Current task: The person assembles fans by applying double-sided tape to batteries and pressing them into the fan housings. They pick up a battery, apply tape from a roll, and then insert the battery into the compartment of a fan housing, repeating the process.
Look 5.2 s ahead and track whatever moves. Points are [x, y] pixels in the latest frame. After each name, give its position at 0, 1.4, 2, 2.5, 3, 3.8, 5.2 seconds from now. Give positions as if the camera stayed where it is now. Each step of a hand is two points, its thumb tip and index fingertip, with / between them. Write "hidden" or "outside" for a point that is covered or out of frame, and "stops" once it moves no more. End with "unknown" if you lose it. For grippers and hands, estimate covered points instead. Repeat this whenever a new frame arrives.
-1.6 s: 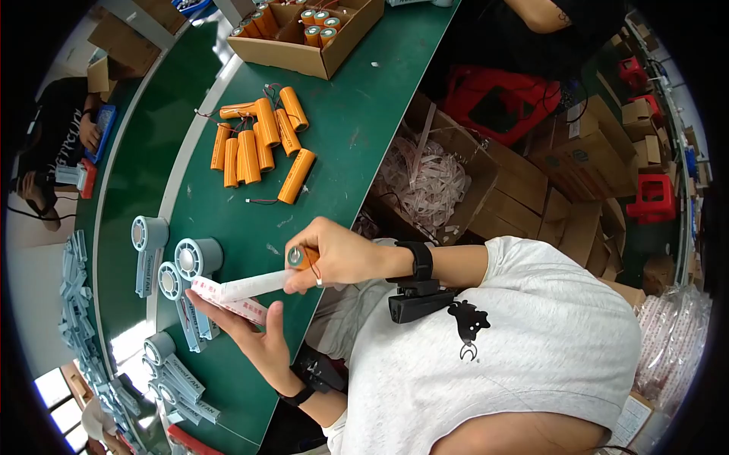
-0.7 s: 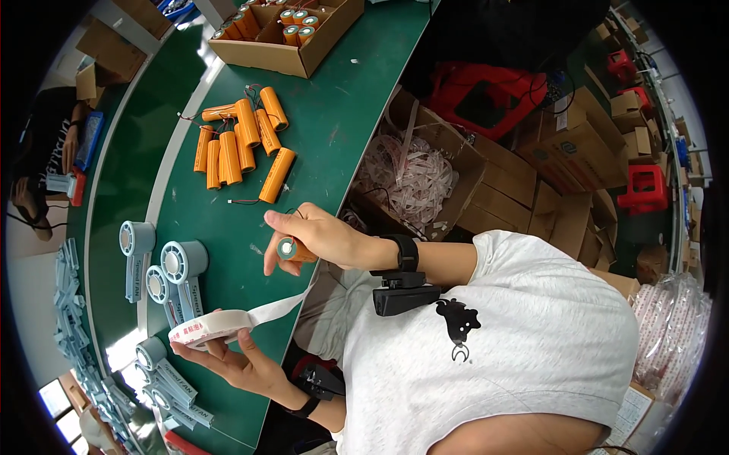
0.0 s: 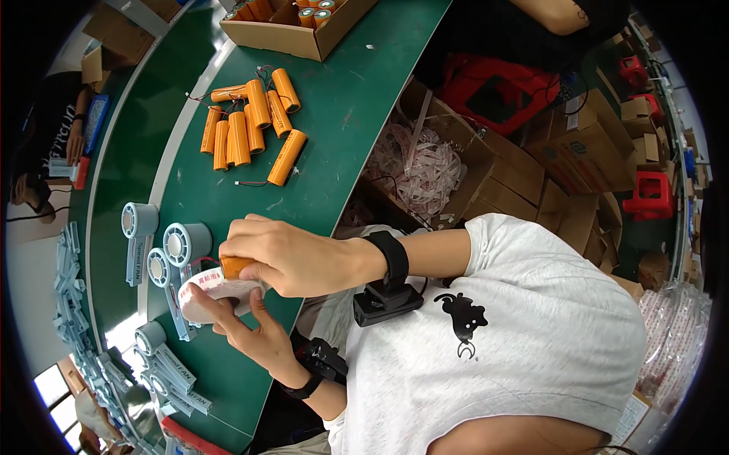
white double-sided tape roll: [219, 293] [245, 231] [245, 231] [245, 231] [245, 231] [245, 231] [230, 215]
orange battery: [236, 267] [296, 339] [288, 333] [244, 336] [254, 314] hidden [208, 31]
orange battery: [287, 157] [287, 157] [287, 157] [287, 157] [287, 157] [287, 157] [316, 178]
light blue fan housing: [188, 253] [238, 305] [237, 318] [223, 332] [236, 331] [230, 318] [212, 31]
left hand: [250, 291]/[193, 286] [220, 294]/[202, 277] [252, 320]/[241, 323] [243, 312]/[233, 326] [238, 323]/[228, 308] [237, 326]/[217, 292] [249, 245]/[223, 226]
right hand: [244, 278]/[229, 263] [334, 311]/[321, 312] [325, 309]/[311, 303] [274, 304]/[261, 298] [263, 296]/[240, 301] [251, 308]/[252, 296] [303, 217]/[300, 200]

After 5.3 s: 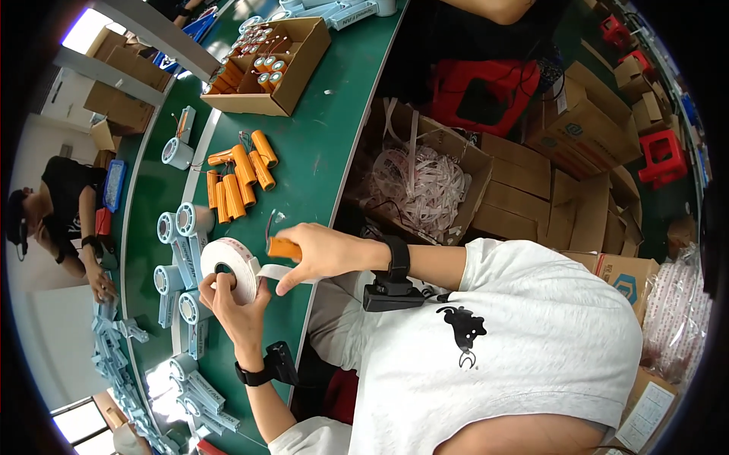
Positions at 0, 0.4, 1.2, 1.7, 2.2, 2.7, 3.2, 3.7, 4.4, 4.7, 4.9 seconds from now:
white double-sided tape roll: [230, 271] [229, 305] [201, 342] [216, 327] [240, 372] stops
orange battery: [285, 248] [279, 289] [206, 317] [210, 283] [215, 302] [235, 297] [261, 290] [224, 256] [186, 214] [184, 155] [187, 120]
orange battery: [264, 148] [264, 148] [264, 148] [264, 148] [264, 148] [264, 148] [264, 148] [264, 148] [264, 148] [280, 140] [290, 135]
light blue fan housing: [195, 232] [195, 232] [195, 232] [195, 232] [195, 232] [257, 291] [236, 295] [233, 306] [167, 240] [161, 170] [172, 144]
left hand: [254, 284]/[229, 277] [249, 314]/[233, 311] [243, 325]/[207, 334] [247, 309]/[220, 322] [254, 375]/[242, 375] [256, 301]/[253, 293] [257, 294]/[243, 299] [256, 295]/[242, 300] [162, 254]/[145, 225] [162, 186]/[147, 178] [157, 215]/[139, 200]
right hand: [284, 269]/[287, 255] [277, 317]/[283, 302] [217, 325]/[208, 310] [196, 281]/[194, 274] [221, 300]/[218, 292] [340, 304]/[333, 296] [272, 299]/[260, 287] [275, 290]/[267, 289] [264, 187]/[250, 187] [254, 154]/[258, 140] [277, 143]/[277, 140]

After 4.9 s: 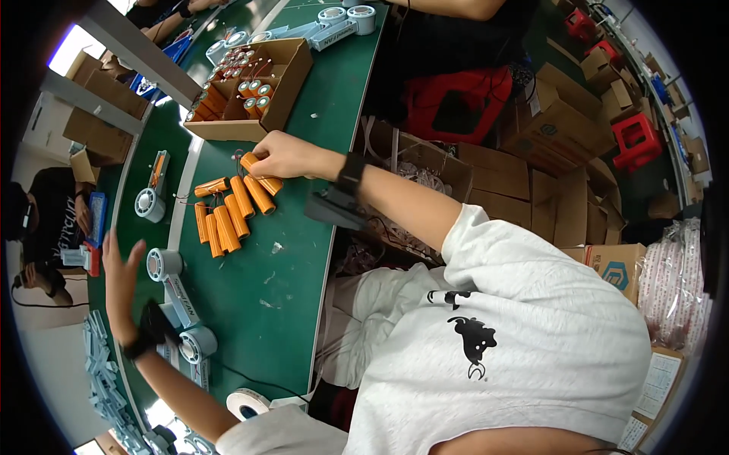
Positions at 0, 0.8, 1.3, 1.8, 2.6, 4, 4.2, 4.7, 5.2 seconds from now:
white double-sided tape roll: [248, 405] [228, 416] [231, 392] [236, 391] [255, 422] [241, 430] stops
orange battery: [262, 173] [281, 368] [262, 360] [224, 362] [206, 350] [244, 314] [254, 331] [272, 315] [251, 314]
light blue fan housing: [172, 283] [172, 283] [172, 283] [172, 283] [172, 283] [250, 326] [248, 332] [253, 326] [234, 326]
left hand: [141, 272]/[120, 257] [258, 406]/[230, 400] [243, 391]/[231, 375] [250, 381]/[245, 378] [255, 416]/[257, 419] [230, 327]/[226, 316] [229, 326]/[225, 313] [226, 327]/[222, 316] [221, 350]/[201, 314]
right hand: [251, 184]/[250, 180] [290, 406]/[289, 392] [256, 367]/[253, 356] [229, 367]/[222, 355] [202, 347]/[200, 338] [247, 321]/[233, 309] [259, 330]/[243, 328] [263, 312]/[252, 317] [254, 299]/[230, 290]

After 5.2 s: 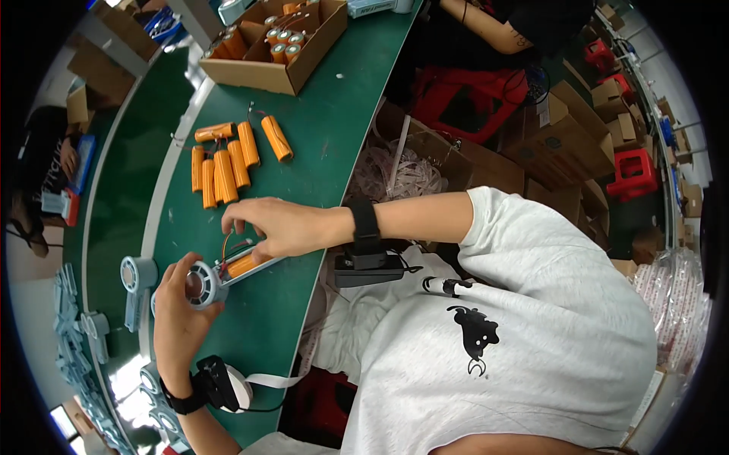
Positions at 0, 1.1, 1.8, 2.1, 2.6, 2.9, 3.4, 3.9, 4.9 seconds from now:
white double-sided tape roll: [236, 388] [224, 397] [241, 327] [242, 319] [228, 319] [227, 385] [227, 408] stops
orange battery: [277, 138] [270, 348] [304, 279] [267, 275] [238, 251] [156, 340] [230, 331] [326, 311] hidden
light blue fan housing: [222, 276] [182, 78] [182, 78] [182, 78] [182, 78] [182, 78] [182, 78] [182, 78] hidden
light blue fan housing: [174, 334] [174, 334] [174, 334] [174, 334] [174, 334] [174, 334] [204, 356] [251, 332] [250, 361]
left hand: [200, 302]/[186, 256] [245, 397]/[222, 392] [253, 324]/[216, 305] [257, 311]/[235, 304] [246, 300]/[240, 310] [229, 388]/[231, 390] [185, 347]/[183, 321] [247, 336]/[240, 333] [241, 336]/[230, 322]
right hand: [251, 249]/[227, 234] [268, 376]/[260, 349] [298, 293]/[280, 275] [260, 283]/[247, 266] [208, 218]/[206, 225] [161, 351]/[163, 338] [266, 336]/[263, 324] [328, 311]/[314, 306] [274, 321]/[264, 320]

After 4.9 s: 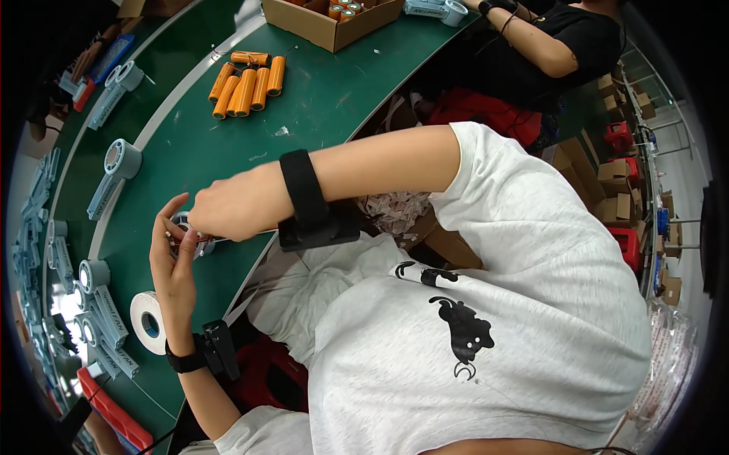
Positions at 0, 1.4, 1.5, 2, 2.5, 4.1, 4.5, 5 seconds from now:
white double-sided tape roll: [150, 322] [150, 322] [150, 322] [140, 295] [122, 252] [137, 300] [151, 331] [147, 332]
orange battery: [276, 76] [315, 106] [310, 136] [196, 302] [291, 163] [130, 184] [144, 184] [174, 184]
light blue fan housing: [194, 235] [181, 14] stops
light blue fan housing: [116, 173] [116, 173] [116, 173] [116, 173] [116, 173] [116, 173] [121, 175] [194, 239]
left hand: [194, 231]/[190, 212] [105, 314]/[94, 285] [156, 355]/[135, 328] [158, 307]/[136, 293] [110, 273]/[109, 239] [149, 298]/[156, 306] [148, 332]/[146, 336] [183, 257]/[186, 233]
right hand: [233, 227]/[223, 225] [297, 132]/[295, 123] [272, 162]/[271, 159] [200, 331]/[204, 321] [268, 185]/[256, 179] [117, 156]/[118, 162] [108, 233]/[116, 226] [298, 260]/[297, 245]

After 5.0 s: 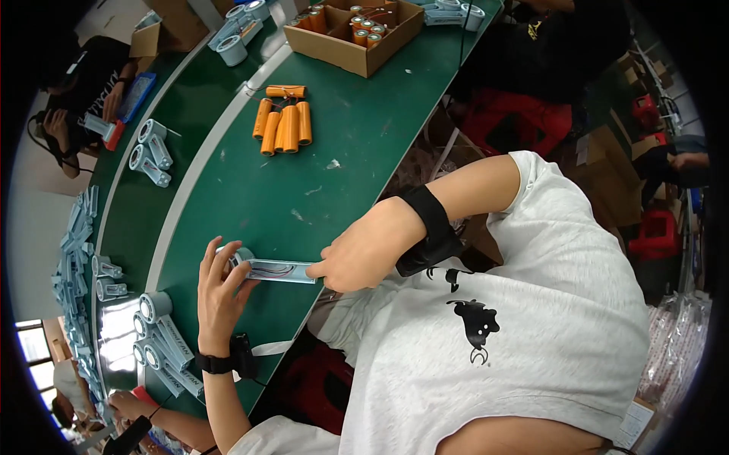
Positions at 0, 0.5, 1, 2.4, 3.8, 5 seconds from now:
white double-sided tape roll: [221, 352] [218, 355] [218, 355] [217, 366] [223, 326] [235, 402]
orange battery: [244, 232] [292, 237] [303, 266] [150, 177] [150, 177] hidden
orange battery: [289, 129] [289, 129] [289, 129] [339, 202] [227, 296] hidden
light blue fan housing: [262, 268] [268, 259] [268, 269] [169, 131] stops
light blue fan housing: [162, 318] [162, 318] [162, 318] [162, 318] [162, 318] [192, 334]
left hand: [251, 284]/[252, 263] [265, 276]/[254, 272] [269, 279]/[254, 276] [234, 387]/[207, 360] [246, 318]/[235, 310] [198, 362]/[188, 346]
right hand: [361, 282]/[360, 268] [290, 253]/[279, 231] [284, 263]/[272, 257] [338, 223]/[315, 198] [231, 309]/[230, 294] [244, 337]/[240, 330]

